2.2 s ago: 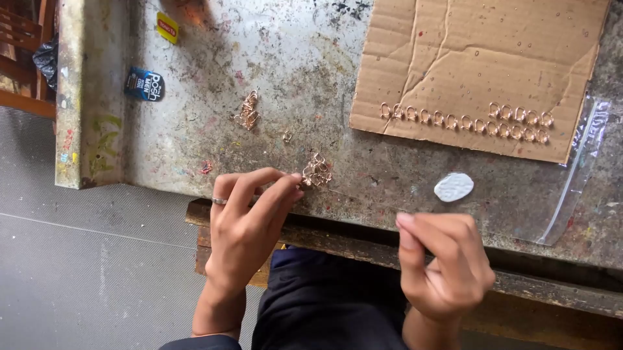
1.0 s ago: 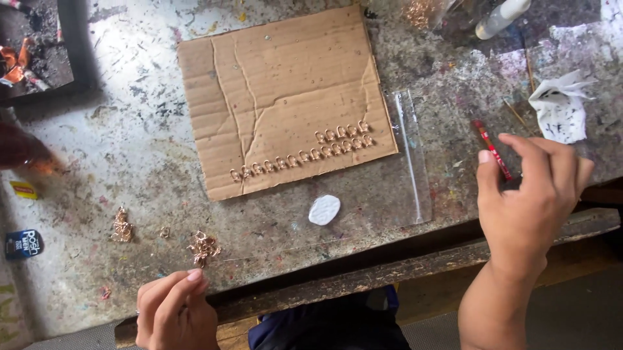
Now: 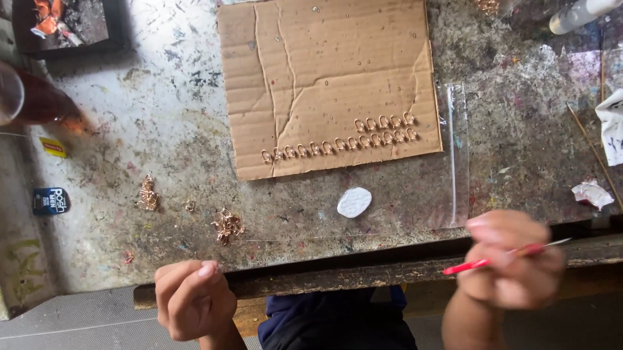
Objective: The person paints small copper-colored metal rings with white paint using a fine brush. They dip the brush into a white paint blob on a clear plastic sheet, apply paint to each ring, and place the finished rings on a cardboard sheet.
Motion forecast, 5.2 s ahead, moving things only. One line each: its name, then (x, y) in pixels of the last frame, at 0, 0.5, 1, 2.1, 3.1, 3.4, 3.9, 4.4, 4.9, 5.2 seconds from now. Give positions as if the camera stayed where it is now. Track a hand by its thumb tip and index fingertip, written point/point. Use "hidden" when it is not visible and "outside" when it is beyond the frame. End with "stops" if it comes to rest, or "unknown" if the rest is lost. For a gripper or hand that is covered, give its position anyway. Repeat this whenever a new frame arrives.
red fine-tipped brush: (504, 256) (421, 250) (402, 242) (433, 256) hidden hidden hidden (424, 344) (454, 337) (449, 293)
left hand: (211, 267)/(207, 270) (296, 284)/(299, 285) (281, 269)/(275, 266) (282, 266)/(276, 266) (282, 273)/(278, 271) stops
right hand: (480, 249)/(478, 251) (394, 232)/(404, 232) (376, 222)/(386, 229) (411, 253)/(407, 232) outside/(382, 349) (380, 307)/(390, 321) (411, 321)/(392, 315) (413, 329)/(407, 328) (405, 336)/(404, 335) (428, 293)/(422, 270)

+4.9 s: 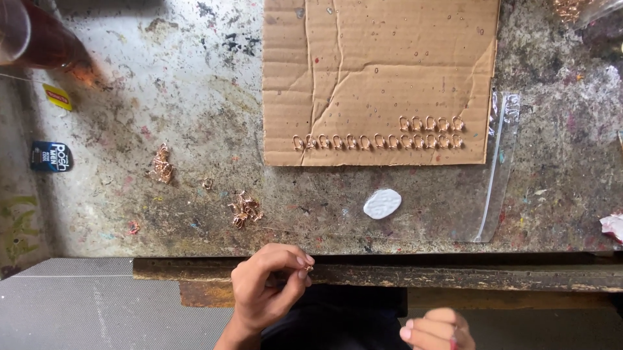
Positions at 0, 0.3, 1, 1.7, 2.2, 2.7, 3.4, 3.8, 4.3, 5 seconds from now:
red fine-tipped brush: (454, 342) (469, 306) (481, 280) (470, 275) (440, 260) (410, 254) (410, 250) (407, 252) (407, 251) (395, 283)
small copper-colored ring: (309, 267) (308, 269) (312, 263) (313, 263) (313, 261) (314, 257) (314, 258) (322, 255) stops
left hand: (303, 266)/(300, 266) (302, 265)/(300, 266) (306, 259)/(300, 257) (308, 258)/(301, 258) (306, 257)/(300, 255) (305, 256)/(301, 255) (306, 257)/(301, 256) (314, 253)/(311, 252) (312, 251)/(311, 251) (308, 250)/(310, 248)
right hand: (407, 336)/(406, 335) (456, 308)/(447, 282) (473, 277)/(490, 276) (455, 268)/(476, 270) (424, 254)/(432, 253) (393, 243)/(399, 246) (395, 237)/(401, 242) (392, 241)/(398, 244) (391, 241)/(399, 244) (375, 277)/(380, 269)

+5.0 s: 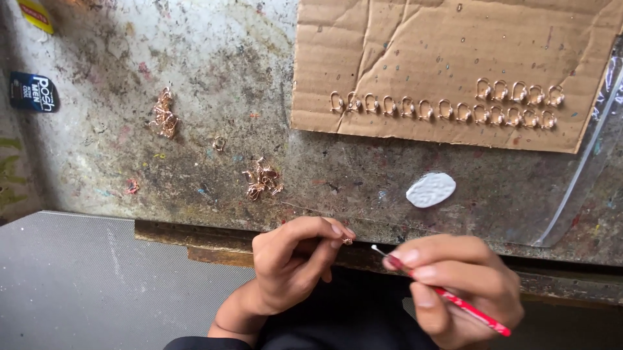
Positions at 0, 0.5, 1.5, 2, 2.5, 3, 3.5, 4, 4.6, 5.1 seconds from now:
red fine-tipped brush: (443, 293) (422, 295) (459, 259) (458, 258) (418, 298) (407, 290) (405, 288) (453, 279) (444, 258) (446, 257)
right hand: (417, 282)/(424, 272) (381, 268)/(392, 267) (432, 225)/(441, 234) (430, 228)/(443, 235) (372, 274)/(383, 279) (363, 258)/(374, 261) (362, 260)/(371, 261) (418, 240)/(440, 259) (415, 224)/(427, 236) (417, 223)/(431, 236)

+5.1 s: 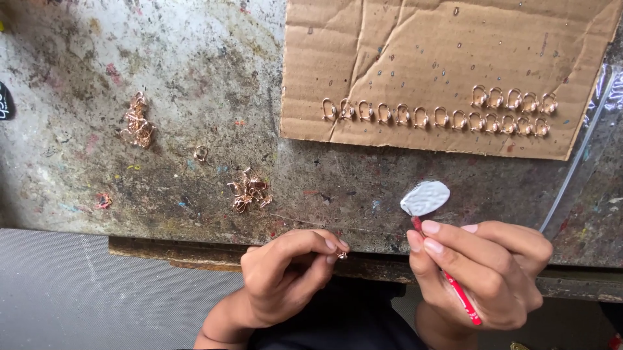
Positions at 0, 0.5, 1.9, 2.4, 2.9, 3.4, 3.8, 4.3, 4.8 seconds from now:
red fine-tipped brush: (445, 269) (462, 295) (404, 305) (398, 304) stops
right hand: (414, 234)/(428, 247) (426, 259)/(452, 276) (361, 275)/(376, 280) stops

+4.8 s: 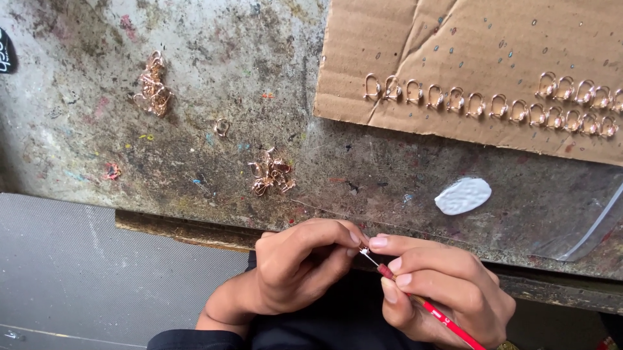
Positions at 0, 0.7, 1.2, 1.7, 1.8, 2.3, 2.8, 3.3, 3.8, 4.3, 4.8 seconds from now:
red fine-tipped brush: (428, 306) (429, 306) (427, 304) (427, 304) (426, 305) (425, 305) (422, 303) (423, 303) (426, 302) (430, 300) (451, 320)
left hand: (351, 246)/(352, 237) (351, 245)/(352, 237) (352, 245)/(351, 237) (352, 246)/(350, 237) (352, 246)/(351, 237) (351, 247)/(352, 237) (352, 249)/(352, 239) (351, 248)/(352, 238) (351, 249)/(351, 241) (349, 249)/(351, 240) (344, 257)/(353, 252)
right hand: (388, 278)/(405, 278) (389, 278)/(407, 277) (389, 278)/(405, 277) (388, 279)/(405, 278) (388, 278)/(405, 279) (387, 281)/(405, 280) (383, 277)/(401, 276) (384, 278)/(401, 277) (390, 276)/(406, 275) (389, 274)/(409, 274) (418, 298)/(452, 304)

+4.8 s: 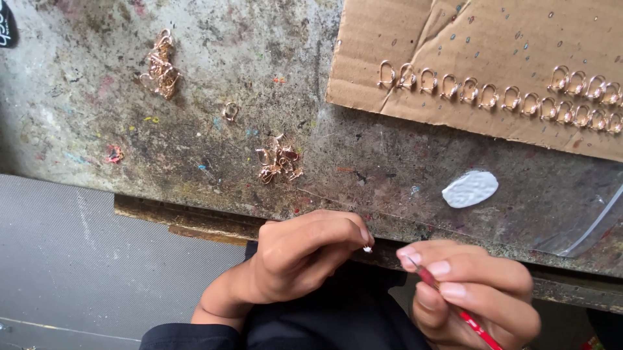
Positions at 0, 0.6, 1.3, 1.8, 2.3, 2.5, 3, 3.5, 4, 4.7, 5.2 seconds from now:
red fine-tipped brush: (458, 309) (515, 334) (496, 329) (495, 328) (495, 325) (493, 326) (506, 337) (516, 345) (511, 343) (507, 325) (527, 330)
small copper-colored ring: (367, 248) (372, 249) (378, 254) (379, 254) (377, 253) (377, 257) (462, 180) (578, 74) stops
left hand: (352, 246)/(360, 242) (360, 244)/(363, 237) (368, 247)/(370, 246) (368, 247)/(372, 245) (367, 245)/(369, 244) (366, 248)/(369, 249) (563, 296)/(531, 293) (594, 36)/(576, 52) (563, 23)/(557, 63) (383, 202)/(393, 194) (281, 194)/(303, 190)
right hand: (426, 288)/(460, 294) (497, 312)/(520, 322) (463, 301)/(473, 296) (461, 298)/(473, 295) (462, 297)/(473, 293) (458, 295)/(471, 294) (468, 306)/(484, 303) (478, 314)/(489, 310) (475, 311)/(484, 309) (468, 292)/(503, 306) (499, 291)/(511, 300)

